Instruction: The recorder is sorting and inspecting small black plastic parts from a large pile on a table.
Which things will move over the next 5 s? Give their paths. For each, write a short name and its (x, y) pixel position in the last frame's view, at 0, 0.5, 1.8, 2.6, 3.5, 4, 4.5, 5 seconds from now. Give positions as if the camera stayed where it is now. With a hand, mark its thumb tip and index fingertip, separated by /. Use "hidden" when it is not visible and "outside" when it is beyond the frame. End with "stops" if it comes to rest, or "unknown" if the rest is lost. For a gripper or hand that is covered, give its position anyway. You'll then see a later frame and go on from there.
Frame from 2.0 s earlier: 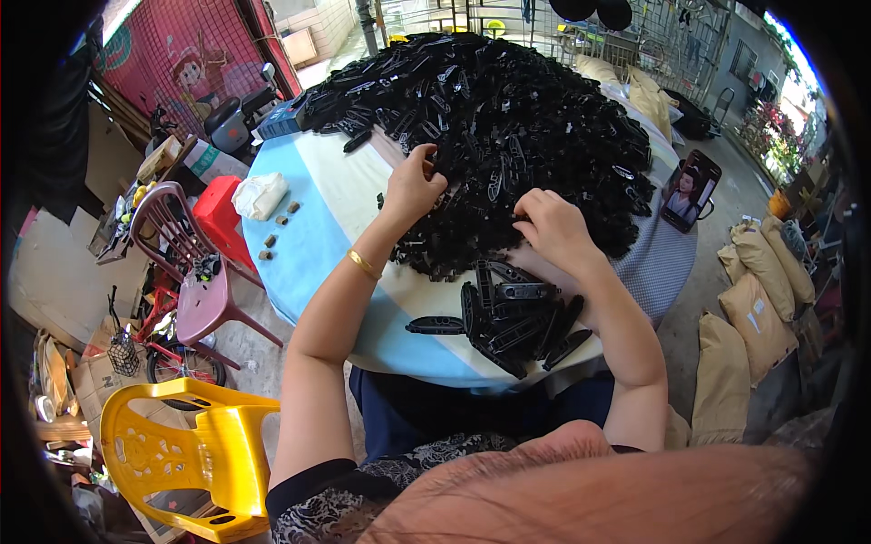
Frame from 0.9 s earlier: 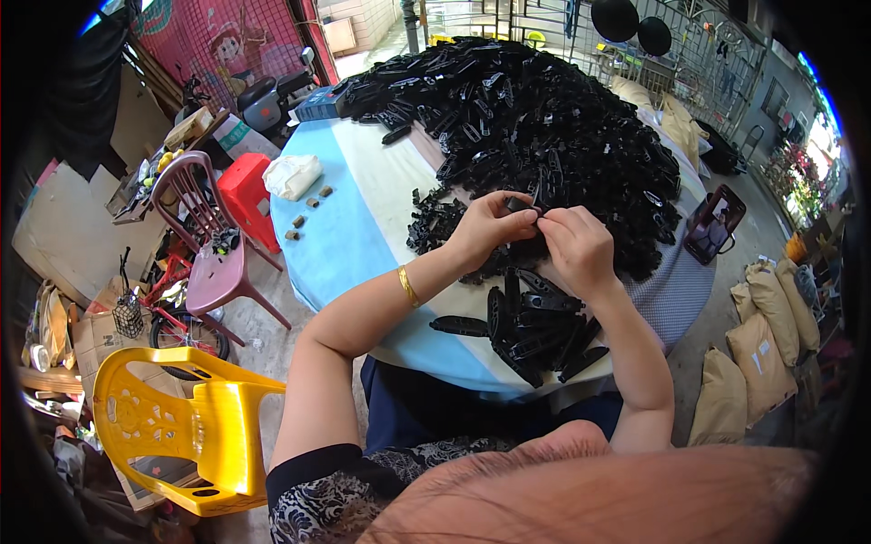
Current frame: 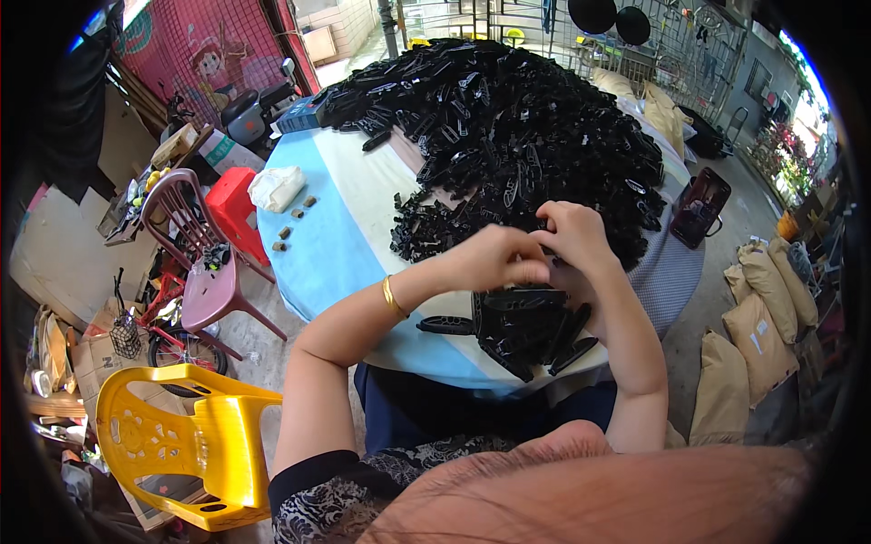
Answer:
black oblong plastic part: hidden (492, 175) (500, 203) (501, 199) (514, 277) hidden hidden hidden
black oblong plastic part: hidden hidden hidden hidden (510, 181) (505, 210) (508, 203) (519, 213)
left hand: (543, 275)/(537, 261) (490, 187)/(477, 173) (505, 217)/(504, 197) (513, 222)/(505, 174) (512, 195)/(501, 180) (510, 224)/(513, 208) (509, 212)/(512, 198) (510, 224)/(519, 198)
right hand: (538, 233)/(545, 218) (530, 224)/(539, 218) (525, 216)/(525, 213) (528, 214)/(519, 199) (519, 219)/(529, 213) (523, 213)/(527, 205) (525, 214)/(528, 208) (523, 222)/(524, 199)

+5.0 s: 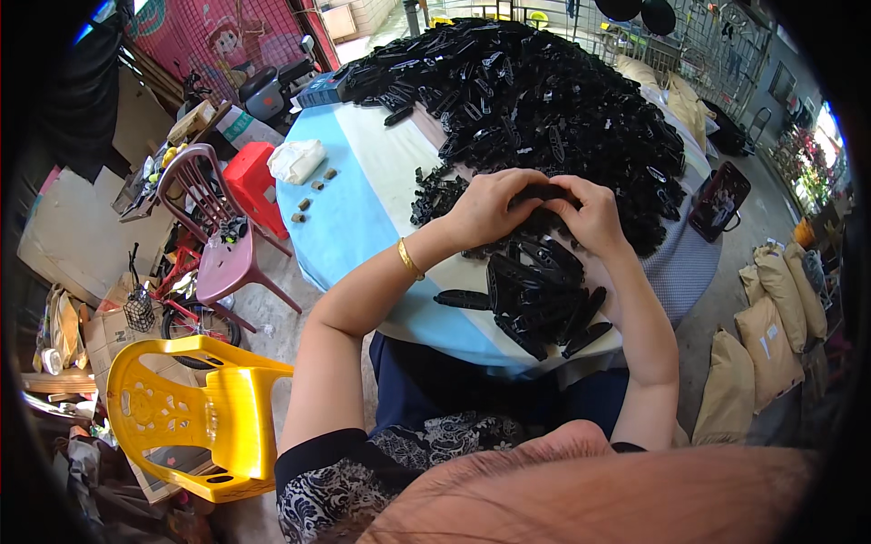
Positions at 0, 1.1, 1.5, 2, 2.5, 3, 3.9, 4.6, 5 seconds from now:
bunch of black oblong plastic parts: (540, 296) (568, 368) hidden hidden hidden hidden hidden hidden hidden
black oblong plastic part: hidden hidden hidden hidden hidden (534, 130) (518, 183) (532, 203) (537, 266)
heap of tiny black plastic clips: (446, 201) (446, 201) (455, 213) (477, 177) (525, 183) (490, 142) stops
left hand: (534, 202)/(544, 177) (533, 408)/(560, 402) (522, 438)/(537, 424) (501, 222)/(501, 212) (558, 151)/(568, 125) (536, 144)/(524, 132) (519, 193)/(523, 176) (528, 205)/(529, 194) (547, 199)/(542, 190)
right hand: (547, 202)/(549, 180) (595, 414)/(593, 396) (466, 286)/(460, 248) (530, 219)/(531, 209) (583, 149)/(586, 140) (582, 153)/(588, 147) (544, 193)/(542, 188) (547, 185)/(546, 188) (564, 202)/(568, 193)

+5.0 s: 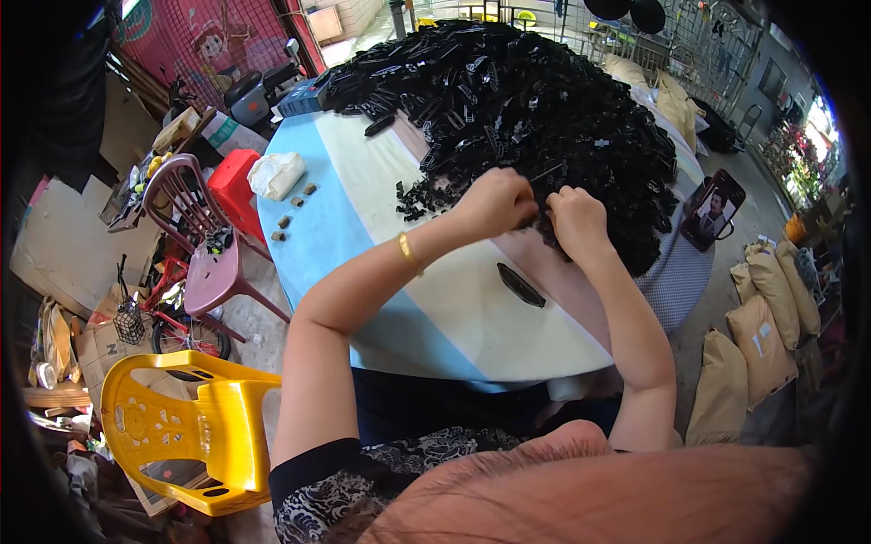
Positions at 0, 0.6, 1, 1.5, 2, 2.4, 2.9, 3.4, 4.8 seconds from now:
black oblong plastic part: hidden (529, 153) (523, 203) (509, 188) (505, 188) (514, 189) (509, 185) (518, 192) (508, 289)
left hand: (529, 213)/(524, 203) (512, 166)/(511, 156) (520, 207)/(524, 200) (515, 202)/(518, 188) (516, 203)/(518, 189) (516, 201)/(522, 185) (513, 189)/(517, 179) (523, 204)/(526, 185) (517, 154)/(525, 132)
right hand: (548, 214)/(551, 204) (555, 176)/(554, 169) (538, 192)/(536, 184) (540, 190)/(539, 183) (553, 181)/(556, 173) (537, 193)/(538, 186) (534, 200)/(534, 196) (523, 215)/(522, 199) (549, 196)/(551, 185)

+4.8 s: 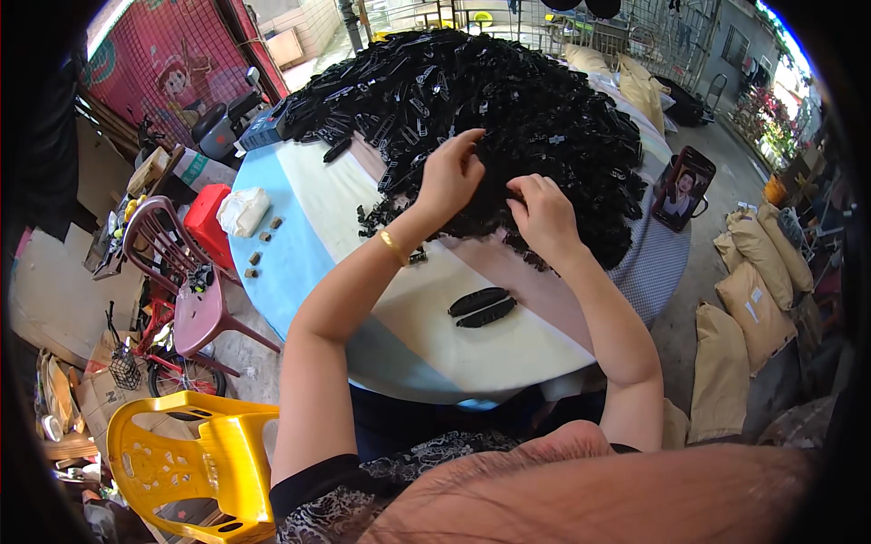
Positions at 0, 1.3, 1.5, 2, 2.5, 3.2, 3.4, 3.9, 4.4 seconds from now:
black oblong plastic part: hidden (475, 203) (473, 201) (463, 221) (470, 225) (466, 221) (464, 223) (470, 219) (480, 250)
left hand: (474, 162)/(479, 138) (472, 212)/(476, 195) (471, 210)/(475, 195) (462, 197)/(474, 204) (464, 209)/(477, 217) (459, 203)/(474, 219) (454, 193)/(472, 218) (466, 231)/(473, 217) (474, 263)/(485, 249)
right hand: (511, 200)/(512, 189) (496, 203)/(497, 196) (495, 209)/(493, 204) (490, 216)/(484, 212) (487, 225)/(481, 217) (491, 224)/(482, 215) (494, 223)/(482, 215) (479, 230)/(478, 207) (503, 202)/(496, 196)

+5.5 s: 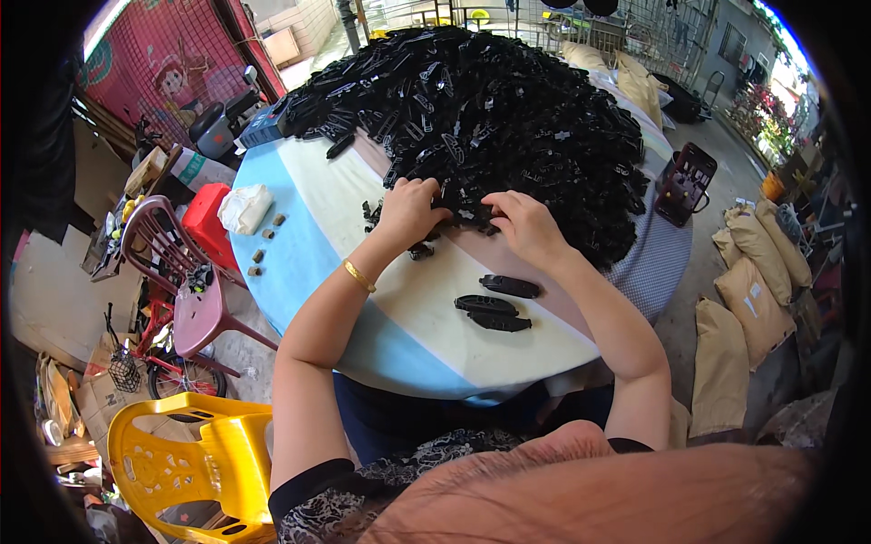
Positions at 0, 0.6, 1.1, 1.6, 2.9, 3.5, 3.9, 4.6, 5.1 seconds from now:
black oblong plastic part: hidden (453, 172) (471, 201) (465, 219) (480, 269) stops
black oblong plastic part: hidden hidden hidden hidden hidden (420, 166) (475, 209) (468, 208) (463, 227)
left hand: (444, 214)/(432, 197) (439, 191)/(442, 167) (475, 208)/(477, 193) (470, 196)/(484, 209) (459, 196)/(449, 186) (427, 164)/(432, 157) (477, 211)/(487, 204) (460, 184)/(472, 179) (474, 200)/(483, 222)
right hand: (491, 217)/(487, 203) (495, 204)/(496, 195) (496, 202)/(498, 196) (500, 208)/(494, 204) (495, 230)/(498, 215) (492, 237)/(494, 228) (490, 217)/(502, 206) (500, 205)/(498, 200) (496, 226)/(488, 220)

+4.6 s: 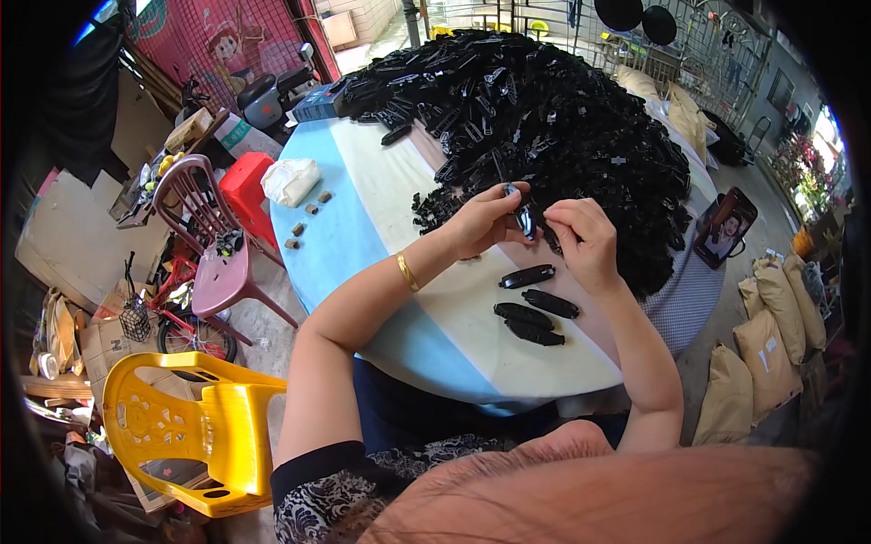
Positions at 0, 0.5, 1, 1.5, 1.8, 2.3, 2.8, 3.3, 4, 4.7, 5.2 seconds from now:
black oblong plastic part: (523, 216) (516, 234) (537, 229) (515, 299) stops
black oblong plastic part: hidden hidden hidden hidden hidden (523, 224) (519, 224) (529, 236) (527, 277) stops
black oblong plastic part: hidden hidden hidden hidden hidden hidden hidden hidden (485, 168) (525, 230) (520, 225)
left hand: (515, 192)/(526, 189) (527, 210)/(532, 233) (529, 244)/(539, 229) (523, 220)/(528, 213) (487, 176)/(504, 160) (525, 242)/(520, 219) (527, 237)/(528, 223) (525, 247)/(524, 228) (496, 182)/(484, 175) (519, 238)/(522, 223) (521, 235)/(527, 219)
right hand: (553, 219)/(552, 214) (545, 239)/(539, 232) (542, 237)/(543, 213) (548, 247)/(556, 239) (544, 238)/(549, 234) (548, 223)/(550, 221) (545, 237)/(539, 230) (535, 253)/(532, 233) (535, 242)/(535, 231) (538, 227)/(541, 220) (537, 233)/(538, 226)

